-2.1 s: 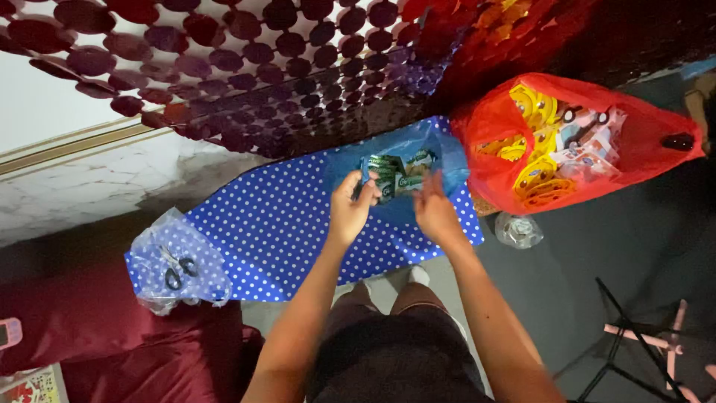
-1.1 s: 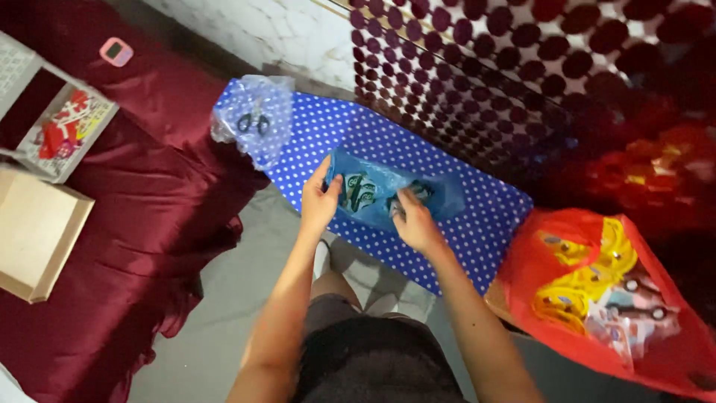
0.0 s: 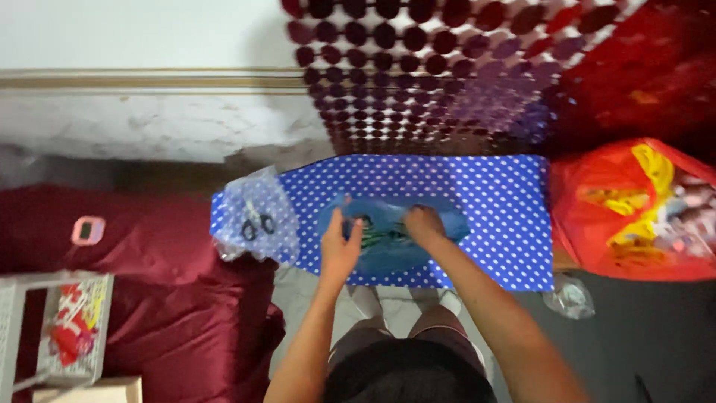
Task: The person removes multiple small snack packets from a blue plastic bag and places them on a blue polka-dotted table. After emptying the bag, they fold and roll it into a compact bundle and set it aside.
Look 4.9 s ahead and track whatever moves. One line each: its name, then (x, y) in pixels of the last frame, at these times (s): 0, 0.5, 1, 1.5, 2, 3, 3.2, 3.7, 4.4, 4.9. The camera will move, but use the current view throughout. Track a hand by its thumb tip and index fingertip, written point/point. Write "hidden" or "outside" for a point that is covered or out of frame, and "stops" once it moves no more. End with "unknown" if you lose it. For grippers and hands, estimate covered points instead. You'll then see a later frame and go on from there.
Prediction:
blue plastic bag: (389, 233) (409, 211) (443, 198) (416, 223) (401, 224) (438, 209) (443, 214) (427, 227) (401, 231) (426, 222)
green and orange snack packet: hidden (518, 183) (506, 181) (497, 181) stops
green and orange snack packet: hidden hidden hidden hidden hidden hidden hidden hidden (405, 225) (490, 210)
left hand: (360, 224)/(346, 203) (459, 205)/(441, 185) (475, 212)/(462, 197) (374, 234)/(356, 230) (384, 222)/(382, 210) (431, 213)/(425, 201) (427, 213)/(420, 200) (394, 226)/(384, 215) (369, 221)/(363, 208) (409, 214)/(405, 206)
right hand: (404, 223)/(412, 216) (517, 185)/(516, 173) (516, 177)/(527, 156) (422, 220)/(415, 221) (404, 211)/(405, 202) (489, 191)/(522, 170) (490, 192)/(523, 164) (400, 235)/(393, 233) (416, 239)/(414, 219) (490, 215)/(497, 213)

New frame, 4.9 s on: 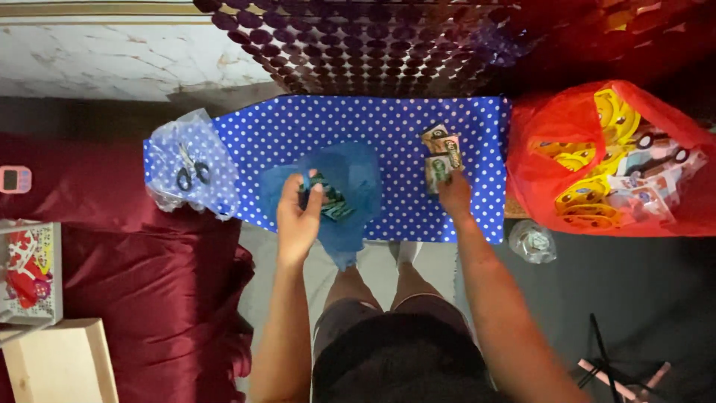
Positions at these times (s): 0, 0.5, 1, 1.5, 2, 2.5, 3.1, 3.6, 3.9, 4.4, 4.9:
blue plastic bag: (330, 196) (333, 187) (311, 209) (309, 224) (317, 212) (338, 201) (330, 203) (310, 217) (318, 216) (332, 201) (357, 187)
green and orange snack packet: hidden hidden hidden hidden (462, 157) (455, 178) (456, 185) stops
green and orange snack packet: hidden hidden hidden hidden hidden hidden hidden hidden (321, 210) (428, 174) (421, 138)
left hand: (319, 186)/(317, 177) (325, 182)/(320, 171) (292, 193)/(294, 184) (286, 218)/(288, 208) (298, 188)/(300, 177) (331, 185)/(332, 177) (304, 217)/(303, 197) (282, 235)/(284, 214) (281, 215)/(280, 191) (318, 207)/(318, 182) (315, 202)/(310, 167)
right hand: (440, 177)/(447, 175) (428, 181)/(424, 159) (364, 167)/(357, 167) (305, 189)/(304, 198) (460, 172)/(467, 161) (460, 183)/(472, 174) (338, 223)/(331, 221) (316, 198)/(313, 190) (334, 212)/(335, 204) (432, 174)/(442, 167) (425, 142)/(427, 134)

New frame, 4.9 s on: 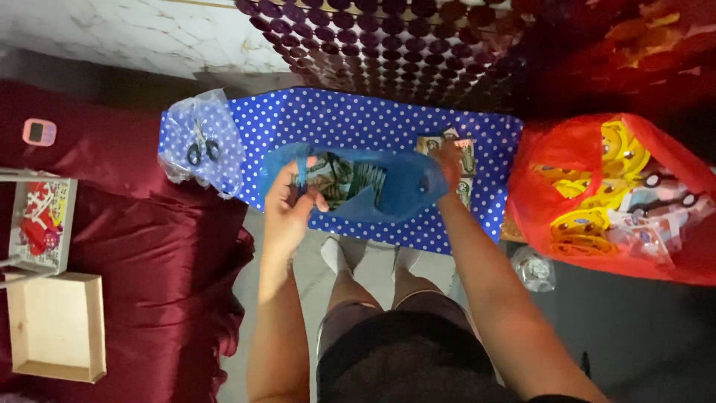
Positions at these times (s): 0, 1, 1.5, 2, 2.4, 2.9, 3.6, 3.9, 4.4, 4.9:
blue plastic bag: (356, 185) (348, 125) (340, 137) (345, 150) (345, 152) (348, 152) (338, 143) (346, 149) (347, 163) (354, 164)
green and orange snack packet: hidden hidden (331, 137) (431, 187) (423, 180) (420, 187) stops
green and orange snack packet: hidden hidden hidden hidden hidden hidden (464, 158) (433, 181) (436, 183) (441, 185)
left hand: (313, 195)/(314, 160) (308, 159)/(320, 123) (299, 148)/(301, 120) (312, 143)/(313, 126) (321, 159)/(323, 142) (309, 171)/(315, 152) (314, 137)/(320, 122) (328, 152)/(335, 137) (317, 171)/(322, 156) (313, 187)/(314, 167)
right hand: (434, 153)/(436, 145) (343, 145)/(347, 136) (339, 142)/(342, 133) (430, 188)/(436, 186) (433, 178)/(441, 163) (329, 164)/(332, 158) (450, 173)/(459, 165) (434, 185)/(446, 180) (432, 155)/(442, 151) (338, 173)/(341, 166)

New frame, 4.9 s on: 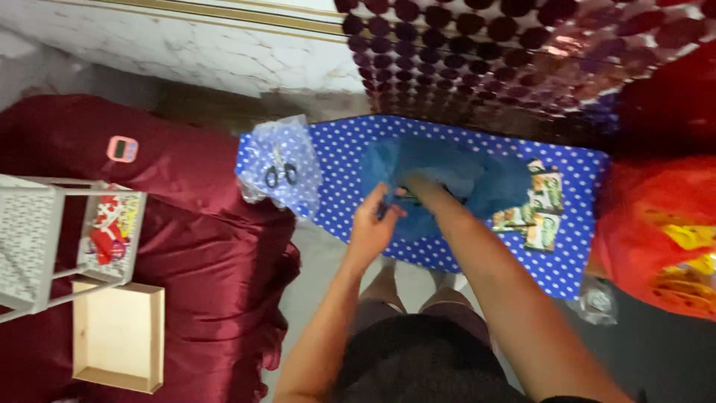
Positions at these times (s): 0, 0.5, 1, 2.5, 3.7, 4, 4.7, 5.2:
blue plastic bag: (439, 185) (430, 175) (466, 180) (445, 207) (465, 205) (468, 205) (447, 201) (450, 201)
green and orange snack packet: hidden hidden (549, 208) (521, 245) stops
green and orange snack packet: hidden hidden hidden hidden (522, 218) (527, 227) (542, 255) (542, 255)
left hand: (394, 208)/(395, 187) (404, 195)/(410, 181) (433, 197)/(435, 176) (424, 259)/(413, 229) (447, 245)/(436, 221) (446, 245)/(434, 223) (425, 250)/(418, 222) (421, 248)/(414, 221)
right hand: (400, 186)/(402, 179) (393, 186)/(396, 178) (556, 215)/(560, 212) (411, 230)/(410, 210) (505, 219)/(512, 211) (515, 223)/(523, 210) (411, 214)/(415, 201) (415, 205)/(421, 196)

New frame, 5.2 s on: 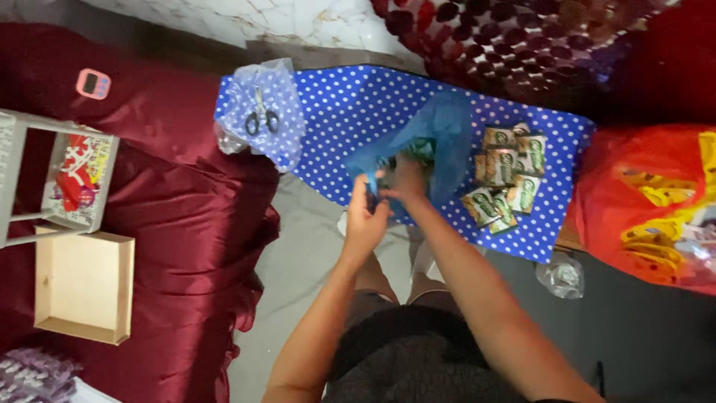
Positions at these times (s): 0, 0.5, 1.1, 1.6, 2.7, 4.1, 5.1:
blue plastic bag: (417, 154) (427, 146) (424, 151) (429, 160) (397, 141) (398, 172) (406, 166)
green and orange snack packet: hidden (523, 171) (509, 185) (514, 214) stops
green and orange snack packet: hidden hidden hidden hidden (517, 143) (487, 145) (487, 145)
left hand: (384, 202)/(380, 173) (398, 191)/(391, 164) (400, 201)/(391, 175) (391, 218)/(382, 188) (350, 174)/(333, 142) (371, 239)/(370, 203) (361, 211)/(363, 171)
right hand: (386, 169)/(394, 161) (533, 169)/(555, 159) (495, 192)/(503, 182) (392, 169)/(393, 168) (520, 150)/(540, 138) (360, 196)/(366, 188) (408, 163)/(410, 148)

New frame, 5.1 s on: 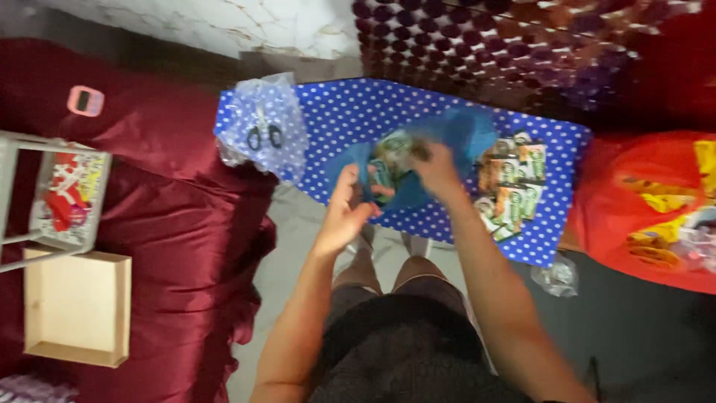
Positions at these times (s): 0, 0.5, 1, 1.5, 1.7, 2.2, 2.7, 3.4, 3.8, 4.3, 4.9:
blue plastic bag: (412, 159) (437, 153) (442, 157) (410, 163) (400, 164) (399, 158) (424, 158) (428, 171) (405, 182) (397, 173) (433, 156)
green and orange snack packet: (397, 149) (502, 149) (492, 151) (477, 154) (477, 154) (477, 154) (477, 154) (477, 154) (477, 154) (477, 154) hidden
green and orange snack packet: hidden hidden hidden hidden hidden hidden (532, 123) (478, 176) (472, 183) stops
left hand: (369, 206)/(370, 166) (392, 188)/(385, 153) (401, 197)/(390, 165) (390, 208)/(380, 177) (380, 211)/(373, 179) (373, 203)/(372, 167) (387, 185)/(386, 151) (393, 209)/(390, 182) (359, 219)/(354, 193) (364, 214)/(362, 186) (399, 179)/(398, 154)
right hand: (408, 158)/(409, 143) (499, 145)/(503, 142) (500, 135)/(512, 117) (380, 176)/(383, 166) (366, 178)/(367, 164) (365, 173)/(368, 165) (535, 135)/(544, 144) (485, 166)/(487, 153) (369, 187)/(365, 182) (355, 193)/(354, 180) (517, 166)/(519, 163)

